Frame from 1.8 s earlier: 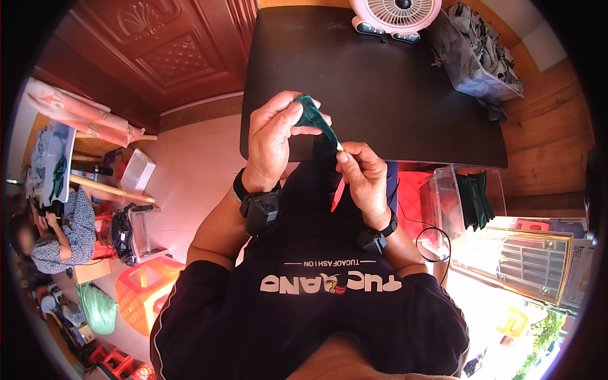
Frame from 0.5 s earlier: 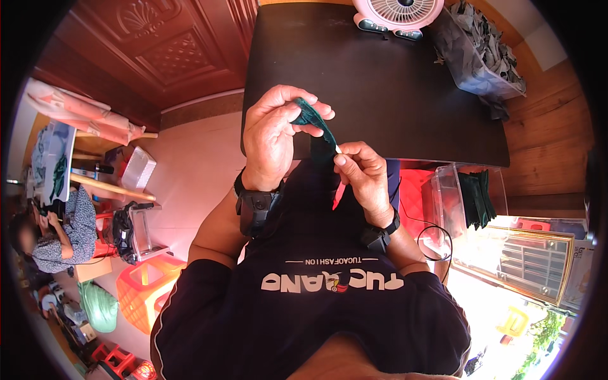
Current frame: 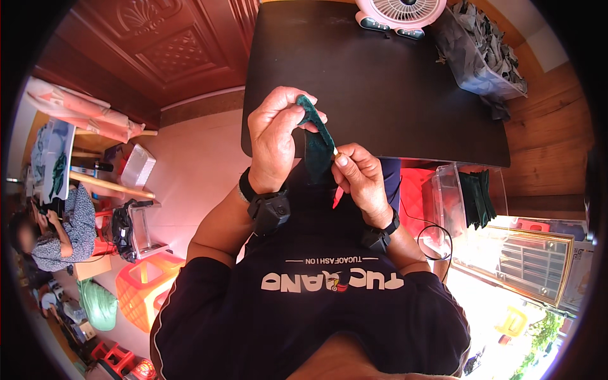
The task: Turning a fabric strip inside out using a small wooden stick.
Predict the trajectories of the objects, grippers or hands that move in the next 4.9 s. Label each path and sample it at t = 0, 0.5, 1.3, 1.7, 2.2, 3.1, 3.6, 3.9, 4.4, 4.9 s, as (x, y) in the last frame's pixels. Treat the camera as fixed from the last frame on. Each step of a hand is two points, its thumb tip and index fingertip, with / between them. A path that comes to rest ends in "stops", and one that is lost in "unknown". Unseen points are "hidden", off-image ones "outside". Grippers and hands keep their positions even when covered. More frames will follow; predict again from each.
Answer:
dark green fabric strip: (318, 141) (325, 128) (323, 137) (328, 141) (330, 136) (323, 142) stops
left hand: (298, 107)/(313, 102) (297, 104)/(313, 105) (304, 108)/(314, 92) (313, 121)/(318, 108) (304, 113)/(325, 106) (302, 113)/(313, 116) (297, 114)/(307, 113) (292, 114)/(302, 107) (289, 119)/(302, 110) (292, 118)/(311, 117)
right hand: (339, 155)/(331, 160) (341, 153)/(339, 148) (339, 157)/(333, 154) (341, 157)/(335, 156) (341, 156)/(344, 152) (338, 157)/(338, 161) (335, 157)/(328, 169) (335, 160)/(337, 162) (333, 163)/(339, 163) (335, 163)/(342, 163)

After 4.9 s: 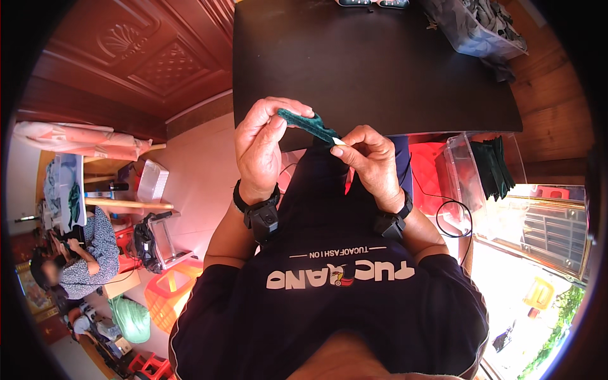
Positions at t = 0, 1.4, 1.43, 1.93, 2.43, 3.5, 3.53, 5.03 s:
dark green fabric strip: (313, 127) (304, 95) (303, 93) (310, 122) (326, 103) (332, 118) (331, 116) (332, 132)
thin wooden stick: (338, 142) (347, 119) (348, 116) (352, 136) (352, 146) stops
left hand: (276, 113)/(296, 109) (271, 99)/(282, 98) (266, 99)/(277, 97) (273, 155)/(284, 151) (325, 166)/(327, 121) (334, 163)/(339, 127) (336, 164)/(344, 131) (329, 155)/(320, 114)
right hand: (334, 150)/(342, 149) (350, 127)/(356, 126) (351, 126)/(357, 124) (365, 146)/(371, 143) (369, 166)/(363, 150) (361, 164)/(355, 157) (361, 163)/(355, 156) (365, 158)/(362, 162)

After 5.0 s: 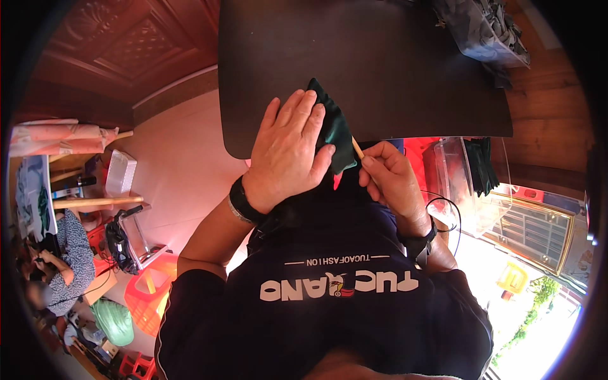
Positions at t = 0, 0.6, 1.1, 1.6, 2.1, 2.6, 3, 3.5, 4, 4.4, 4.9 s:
dark green fabric strip: (333, 126) (334, 132) (342, 132) (338, 130) (336, 124) (306, 97) (306, 101) (308, 110) (294, 108) (290, 105) (304, 111)
thin wooden stick: (357, 148) (365, 153) (373, 147) (365, 151) (374, 140) (403, 55) (410, 62) stops
left hand: (327, 151)/(321, 105) (323, 163)/(327, 121) (326, 167)/(329, 123) (329, 169)/(327, 124) (318, 152)/(318, 113) (280, 126)/(268, 90) (293, 138)/(289, 99) (266, 126)/(268, 100) (283, 145)/(268, 93) (248, 130)/(240, 93) (273, 144)/(264, 99)
right hand: (366, 157)/(361, 159) (372, 171)/(371, 160) (385, 163)/(389, 157) (380, 163)/(373, 163) (388, 152)/(383, 148) (421, 77)/(420, 67) (356, 139)/(356, 106) (354, 155)/(355, 121) (312, 165)/(313, 109) (344, 150)/(338, 113) (358, 142)/(350, 120)

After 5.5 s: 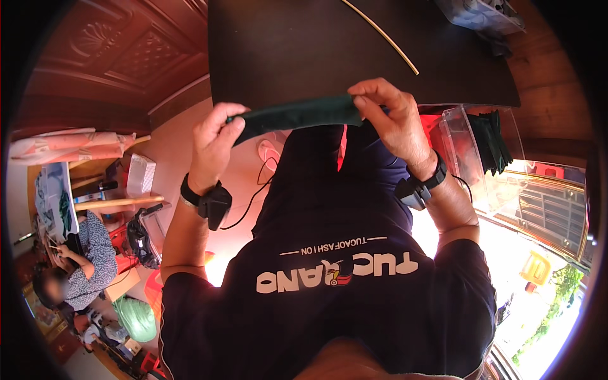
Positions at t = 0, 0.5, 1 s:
dark green fabric strip: (298, 113) (289, 105) (288, 107)
left hand: (241, 120)/(244, 111) (242, 133)/(243, 96) (195, 128)/(193, 110)
right hand: (356, 104)/(352, 93) (349, 108)/(348, 72) (339, 124)/(337, 85)

